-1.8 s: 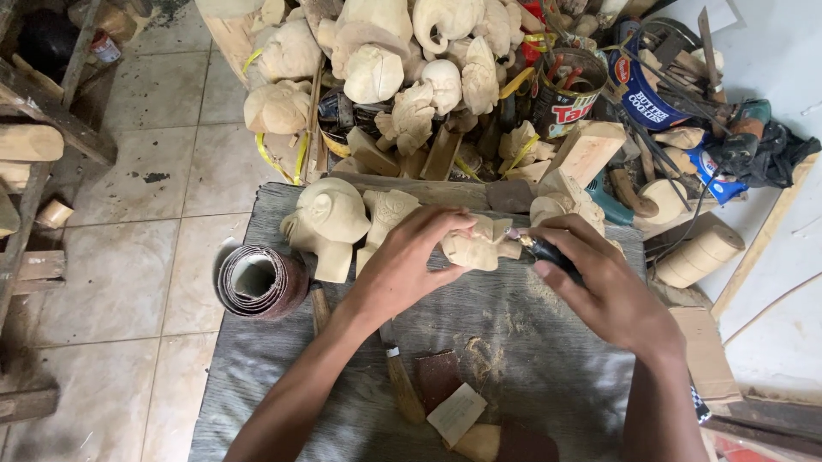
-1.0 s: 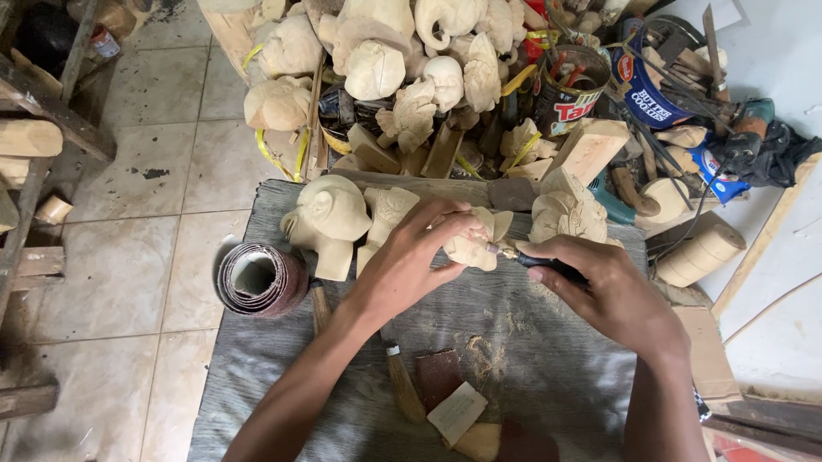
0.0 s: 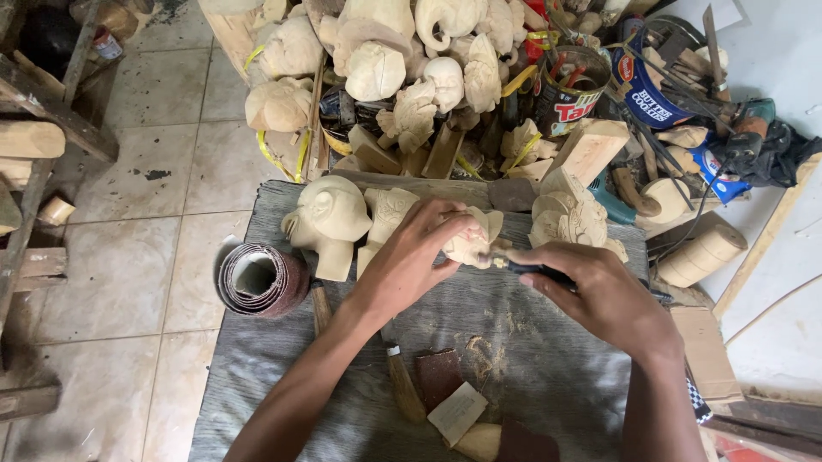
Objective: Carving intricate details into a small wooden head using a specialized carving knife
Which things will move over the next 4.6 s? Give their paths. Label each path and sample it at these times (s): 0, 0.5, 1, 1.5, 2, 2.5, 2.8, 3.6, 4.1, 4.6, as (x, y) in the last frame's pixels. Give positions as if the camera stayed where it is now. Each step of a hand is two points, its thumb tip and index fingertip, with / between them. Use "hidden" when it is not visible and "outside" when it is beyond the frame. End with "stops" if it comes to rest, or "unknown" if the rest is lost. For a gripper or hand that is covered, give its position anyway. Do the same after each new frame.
right hand: (522, 288)/(504, 254) (525, 281)/(510, 252) (526, 288)/(508, 261) (529, 291)/(512, 262) (535, 290)/(516, 265) (542, 277)/(524, 247) (532, 287)/(517, 263) (529, 295)/(511, 270) (530, 287)/(514, 262) (531, 289)/(514, 262)

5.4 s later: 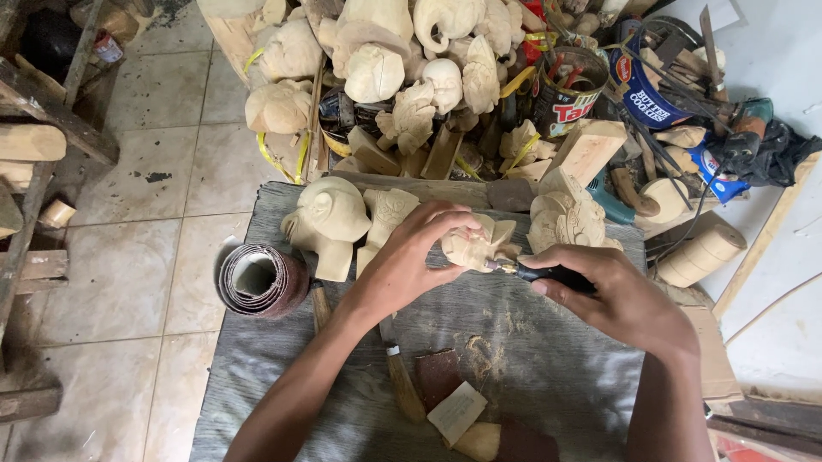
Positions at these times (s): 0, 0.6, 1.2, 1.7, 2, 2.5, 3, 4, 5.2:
small carved wooden head: (477, 243) (477, 245) (474, 242) (473, 239) (471, 236) (472, 236) (467, 229) (462, 220) (463, 217)
black rotary carving tool: (547, 273) (549, 269) (549, 266) (545, 266) (541, 266) (538, 265) (534, 263) stops
left hand: (464, 274)/(476, 225) (464, 277)/(480, 229) (460, 272)/(474, 224) (462, 271)/(471, 222) (462, 269)/(469, 217) (462, 269)/(468, 211) (463, 261)/(463, 206) (458, 251)/(456, 203) (460, 251)/(455, 202)
right hand: (534, 292)/(521, 272) (537, 289)/(519, 260) (539, 284)/(526, 259) (535, 285)/(521, 259) (531, 284)/(517, 256) (529, 283)/(516, 256) (527, 280)/(514, 257) (528, 275)/(516, 247) (521, 274)/(510, 248)

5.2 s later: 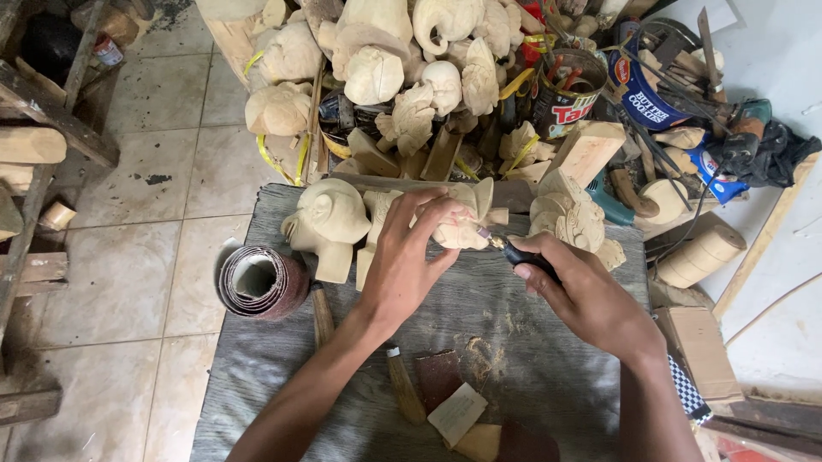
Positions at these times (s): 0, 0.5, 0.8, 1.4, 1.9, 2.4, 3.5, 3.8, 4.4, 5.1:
small carved wooden head: (464, 218) (464, 218) (461, 216) (465, 218) (460, 216) (470, 223) (461, 242) (466, 253) (465, 259) (466, 264)
black rotary carving tool: (529, 261) (527, 259) (527, 259) (525, 258) (524, 258) (530, 258) (521, 283) (523, 285) (517, 294) (509, 304)
left hand: (460, 252)/(455, 203) (460, 253)/(456, 204) (458, 250)/(453, 200) (458, 250)/(459, 207) (448, 243)/(456, 205) (455, 247)/(466, 212) (447, 264)/(455, 233) (450, 278)/(458, 247) (455, 284)/(456, 258) (459, 288)/(462, 259)
right hand: (521, 274)/(510, 249) (518, 273)/(510, 245) (519, 274)/(509, 246) (516, 272)/(507, 242) (517, 267)/(508, 252) (522, 264)/(514, 247) (519, 291)/(510, 277) (522, 298)/(508, 274) (511, 299)/(506, 279) (501, 313)/(489, 291)

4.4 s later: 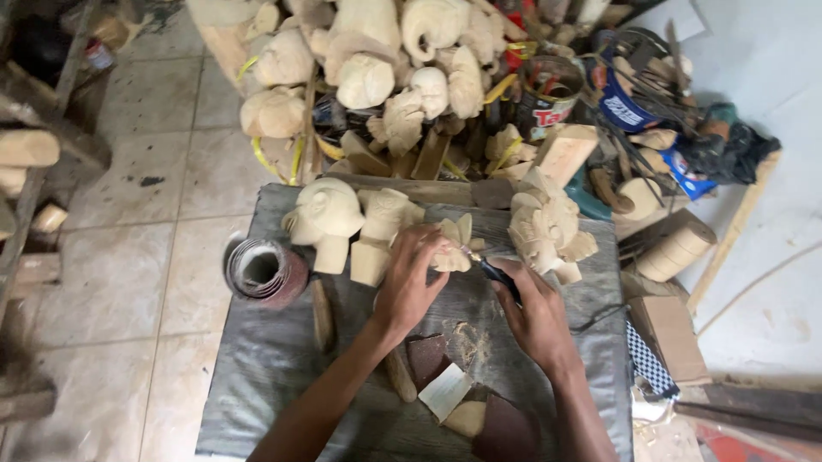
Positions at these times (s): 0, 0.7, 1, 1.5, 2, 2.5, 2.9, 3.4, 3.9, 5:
black rotary carving tool: (500, 276) (492, 285) (491, 285) (495, 286) (500, 288) (495, 286) (497, 286) (499, 291) (494, 290) (512, 291)
right hand: (494, 281)/(489, 262) (485, 293)/(474, 273) (485, 292)/(474, 271) (490, 292)/(479, 272) (496, 297)/(486, 274) (490, 295)/(482, 269) (493, 293)/(487, 268) (497, 300)/(492, 273) (488, 297)/(481, 271) (505, 297)/(502, 272)

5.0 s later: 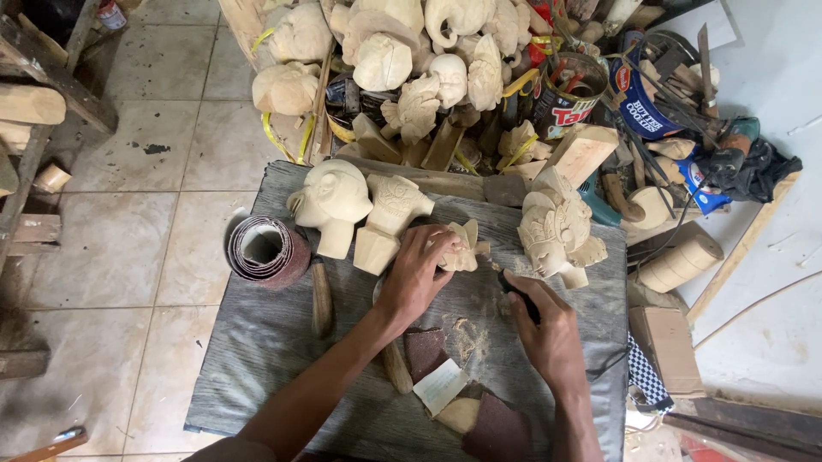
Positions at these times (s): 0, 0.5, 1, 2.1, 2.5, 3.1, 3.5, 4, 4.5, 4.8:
black rotary carving tool: (516, 293) (498, 286) (500, 288) (499, 285) (503, 287) (513, 294) (502, 287) (524, 287) (512, 287) (509, 287)
left hand: (453, 274)/(455, 239) (449, 268)/(456, 240) (448, 269)/(457, 242) (453, 273)/(455, 237) (454, 274)/(455, 237) (455, 271)/(454, 237) (455, 272)/(455, 238) (463, 268)/(456, 230) (471, 273)/(458, 238) (469, 273)/(459, 238)
right hand: (509, 298)/(508, 273) (489, 292)/(482, 270) (492, 295)/(485, 272) (492, 293)/(488, 267) (495, 295)/(491, 271) (509, 303)/(504, 275) (495, 295)/(492, 270) (516, 292)/(516, 266) (506, 294)/(505, 273) (503, 294)/(501, 270)

